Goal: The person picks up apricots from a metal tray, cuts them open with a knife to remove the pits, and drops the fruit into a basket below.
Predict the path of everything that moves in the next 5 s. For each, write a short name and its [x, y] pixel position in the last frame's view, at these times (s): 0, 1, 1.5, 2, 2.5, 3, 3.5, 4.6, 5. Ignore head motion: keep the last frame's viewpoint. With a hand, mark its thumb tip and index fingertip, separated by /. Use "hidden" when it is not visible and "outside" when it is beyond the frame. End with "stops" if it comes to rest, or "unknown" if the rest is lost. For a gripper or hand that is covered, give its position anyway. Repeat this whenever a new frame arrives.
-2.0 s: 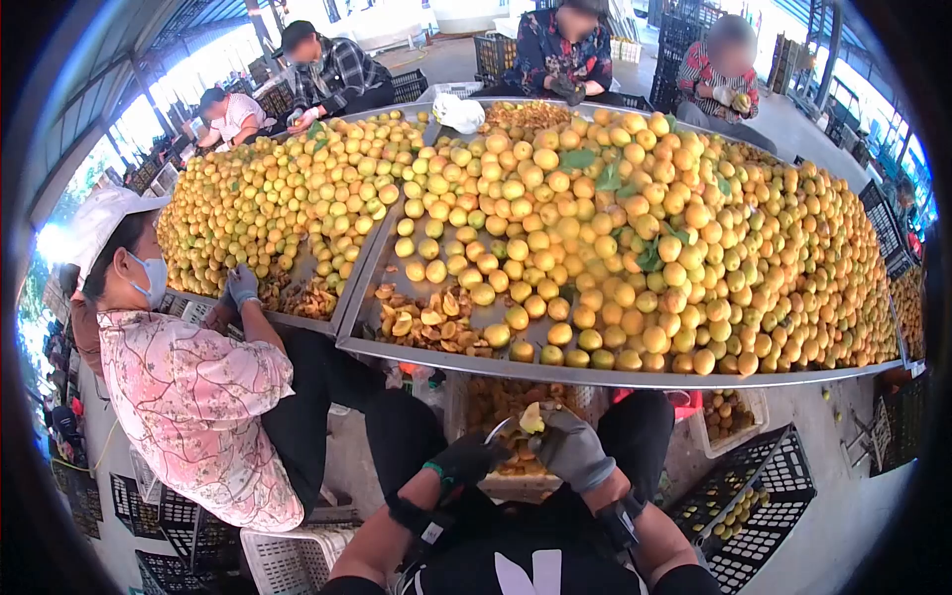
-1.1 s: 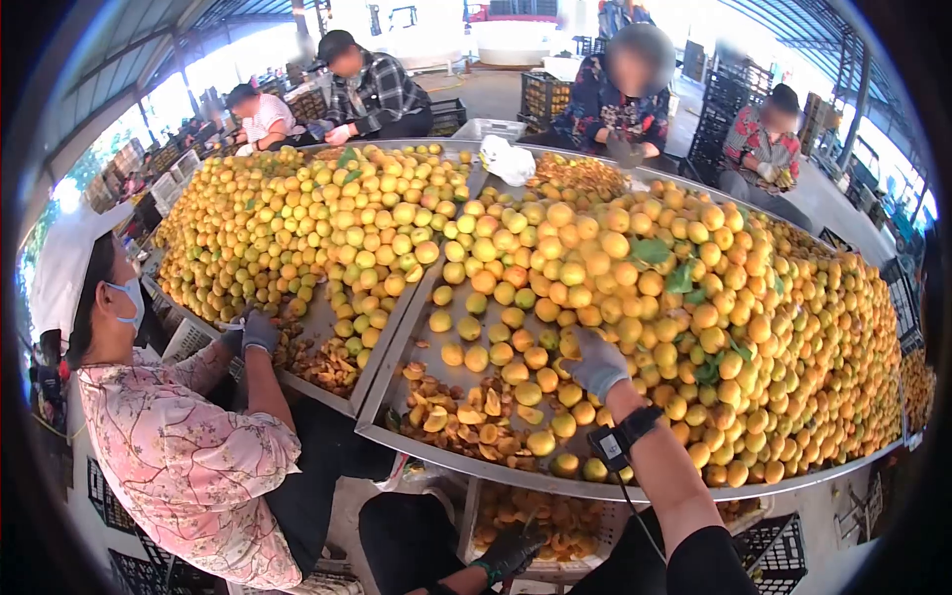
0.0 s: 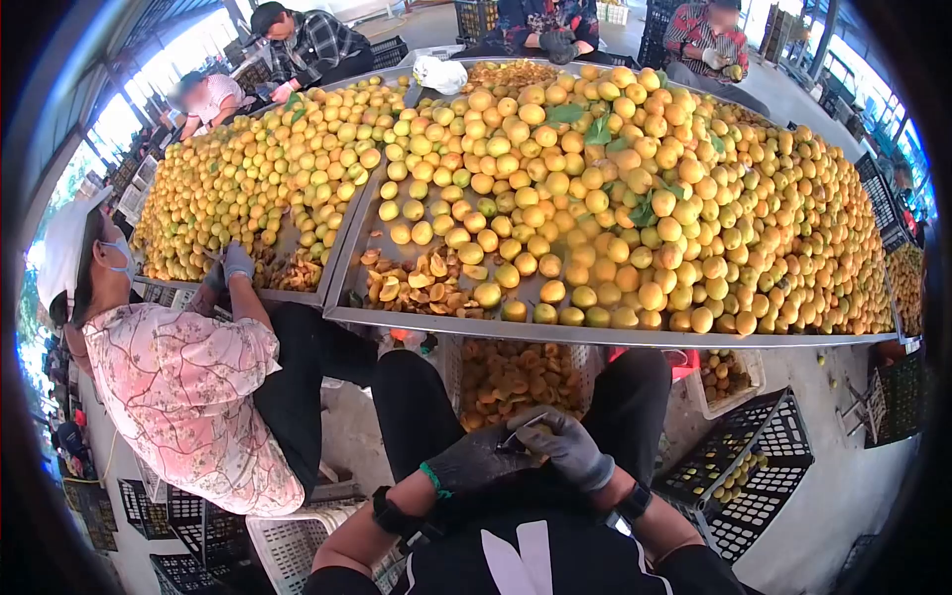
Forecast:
red-handled curved knife: [513, 434] [535, 450] [525, 454] [529, 460] [527, 435] [524, 439] [541, 440] [528, 438] [529, 423]
yellow-orange apricot: [538, 442] [553, 453] [545, 456] [545, 461] [586, 421] [567, 426] [562, 421] [574, 434] [557, 413]
left hand: [537, 463]/[537, 432] [533, 471]/[522, 449] [520, 476]/[513, 451] [521, 469]/[524, 447] [540, 467]/[524, 409] [520, 454]/[507, 423] [539, 466]/[527, 429] [524, 452]/[519, 417] [530, 452]/[516, 420]
right hand: [523, 438]/[515, 424] [536, 468]/[540, 434] [529, 470]/[534, 438] [530, 487]/[532, 450] [572, 442]/[576, 394] [546, 456]/[552, 409] [561, 430]/[557, 402] [548, 446]/[562, 408] [548, 419]/[545, 388]

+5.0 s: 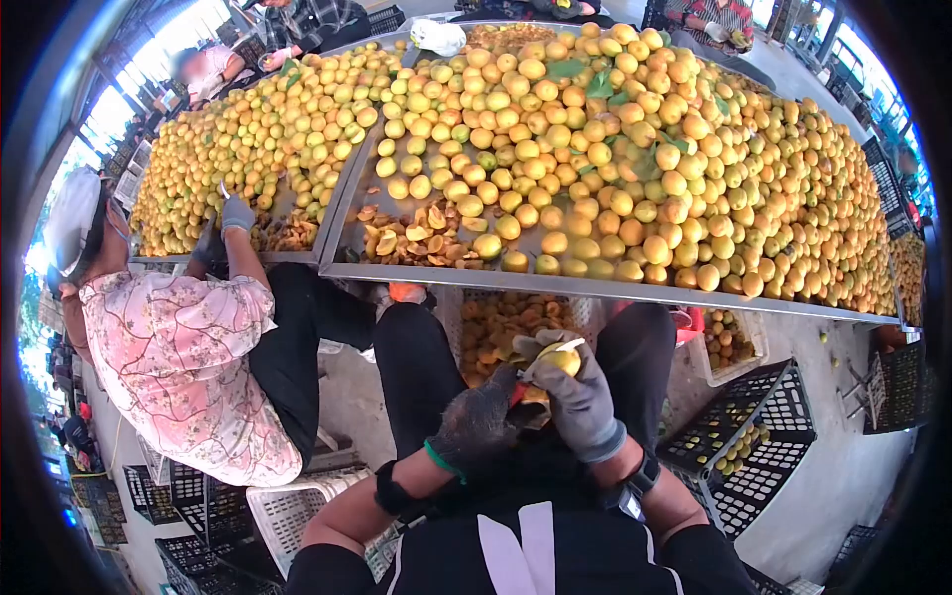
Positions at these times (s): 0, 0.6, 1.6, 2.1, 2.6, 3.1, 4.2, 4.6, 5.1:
red-handled curved knife: [528, 376] [538, 395] [527, 380] [528, 372] [529, 374] hidden hidden [528, 351] [365, 321]
yellow-orange apricot: [558, 363] [566, 381] [552, 359] [553, 355] [555, 358] [557, 363] [560, 387] [568, 357] hidden
left hand: [528, 408]/[514, 373] [545, 420]/[533, 381] [514, 393]/[513, 360] [512, 387]/[512, 360] [516, 388]/[517, 354] [514, 385]/[537, 327] [546, 406]/[550, 355] [542, 358]/[542, 349] [398, 330]/[396, 312]
right hand: [547, 368]/[544, 336] [557, 389]/[548, 356] [561, 365]/[545, 342] [560, 358]/[542, 343] [553, 367]/[545, 351] [550, 371]/[550, 355] [546, 397]/[548, 366] [567, 354]/[563, 340] [495, 337]/[490, 331]

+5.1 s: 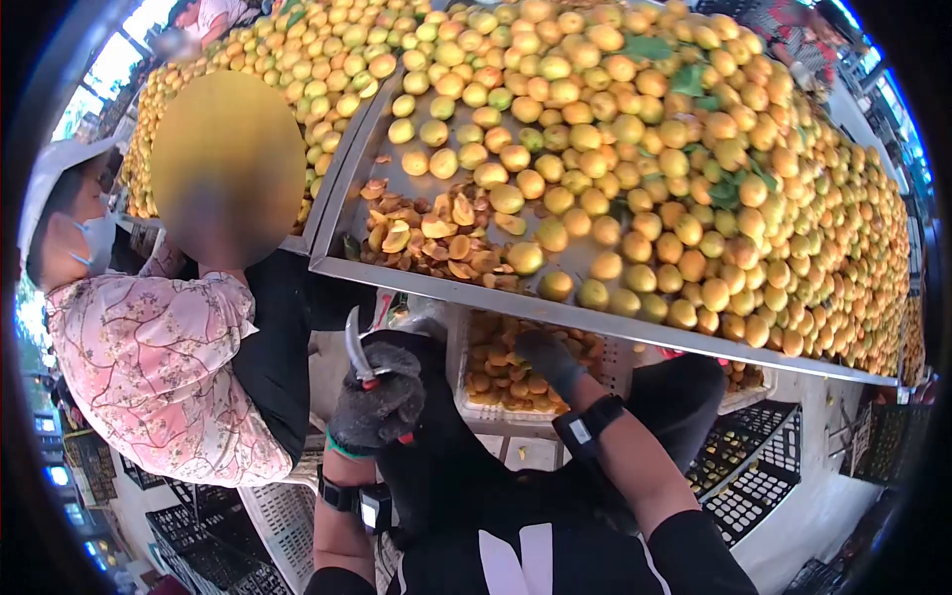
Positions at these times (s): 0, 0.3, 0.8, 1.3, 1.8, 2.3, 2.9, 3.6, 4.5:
red-handled curved knife: [364, 375] [329, 378] [348, 357] [419, 386] [537, 424] [608, 410] [563, 414] [538, 429] [503, 459]
left hand: [408, 391]/[406, 362] [331, 368]/[347, 371] [368, 364]/[393, 351] [453, 387]/[475, 357] [581, 445]/[595, 402] [638, 422]/[644, 415] [593, 394]/[597, 385] [598, 428]/[601, 415] [558, 455]/[561, 445]
right hand: [512, 351]/[507, 341] [472, 305]/[477, 296] unknown

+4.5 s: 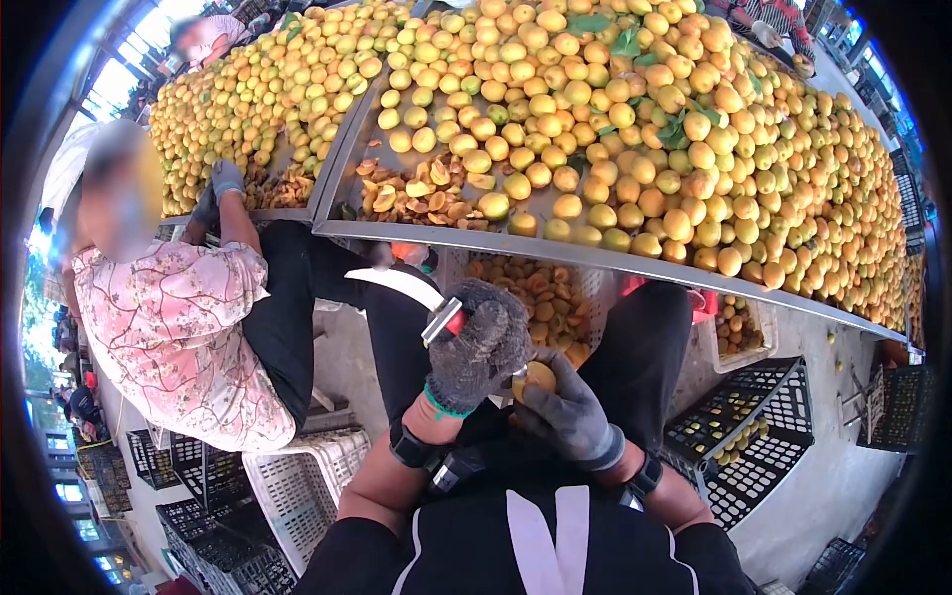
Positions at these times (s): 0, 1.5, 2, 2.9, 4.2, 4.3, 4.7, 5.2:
red-handled curved knife: [445, 317] [462, 383] [446, 373] [428, 322] [416, 299] [394, 306] [504, 328] [520, 326]
yellow-orange apricot: [533, 382] [538, 409] [528, 406] [523, 422] [521, 384] [523, 369] [563, 360] [563, 367]
left hand: [494, 313]/[497, 308] [522, 404]/[520, 373] [502, 399]/[502, 358] [464, 325]/[476, 343] [457, 300]/[466, 297] [438, 296]/[444, 289] [490, 336]/[484, 324] [497, 346]/[495, 328]
right hand: [528, 382]/[523, 360] [520, 411]/[508, 382] [520, 409]/[508, 387] [518, 433]/[503, 407] [520, 405]/[515, 365] [525, 373]/[511, 350] [577, 359]/[541, 329] [559, 342]/[542, 339]

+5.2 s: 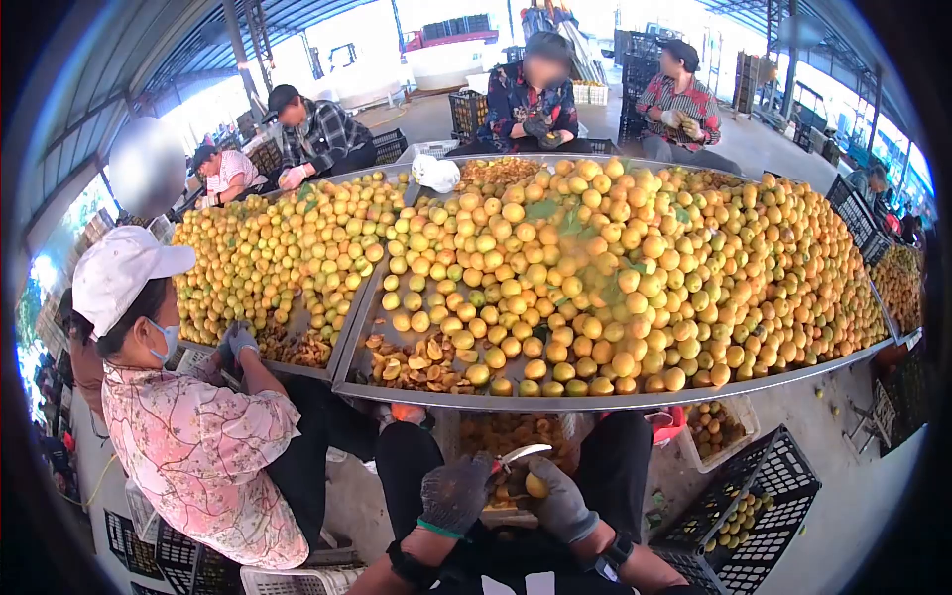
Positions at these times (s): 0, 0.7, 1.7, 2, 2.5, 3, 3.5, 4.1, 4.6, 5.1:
red-handled curved knife: [503, 461] [510, 490] [514, 513] [517, 511] [525, 479] [503, 451] [484, 460] [470, 469] [440, 465] [414, 457]
yellow-orange apricot: [537, 485] [560, 470] [540, 493] [541, 488] [541, 461] [538, 442] [536, 447] [545, 433] hidden hidden
left hand: [488, 476]/[486, 464] [509, 510]/[500, 485] [515, 528]/[513, 504] [523, 522]/[519, 497] [536, 494]/[530, 498] [521, 471]/[516, 471] [499, 485]/[496, 481] [487, 486]/[485, 490] [440, 476]/[455, 478] [427, 475]/[430, 478]
right hand: [531, 469]/[520, 468] [580, 442]/[546, 448] [533, 516]/[520, 484] [527, 495]/[519, 462] [559, 478]/[528, 440] [538, 448]/[540, 435] [554, 434]/[533, 429] [546, 433]/[534, 433] [473, 346]/[461, 344] [478, 390]/[468, 397]

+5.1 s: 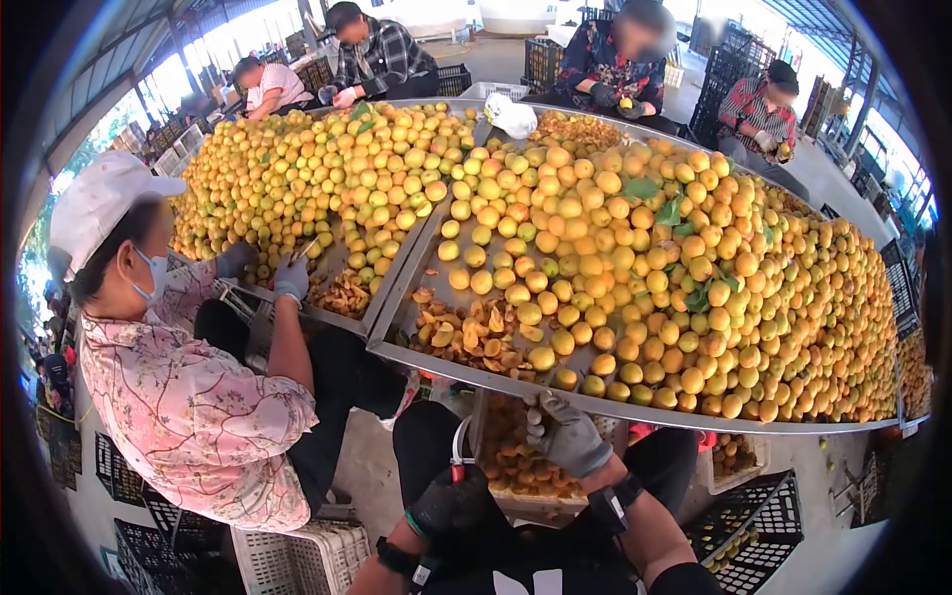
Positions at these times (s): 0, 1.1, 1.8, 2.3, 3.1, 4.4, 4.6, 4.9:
red-handled curved knife: [458, 460] [448, 467] [457, 464] [466, 456] [557, 522] [568, 543] stops
greenish-yellow apricot: hidden hidden hidden [573, 348] [594, 520] [598, 536] stops
left hand: [472, 484]/[474, 486] [464, 496]/[458, 497] [467, 493]/[478, 492] [481, 465]/[481, 473] [571, 547]/[564, 524] [557, 550]/[566, 525] [570, 551]/[573, 528] [560, 554]/[571, 526]
right hand: [550, 394]/[536, 399] [547, 408]/[545, 388] [543, 307]/[543, 281] [577, 370]/[574, 329] [571, 531]/[571, 514] [566, 557]/[588, 522] [566, 556]/[589, 518] [577, 555]/[579, 520]

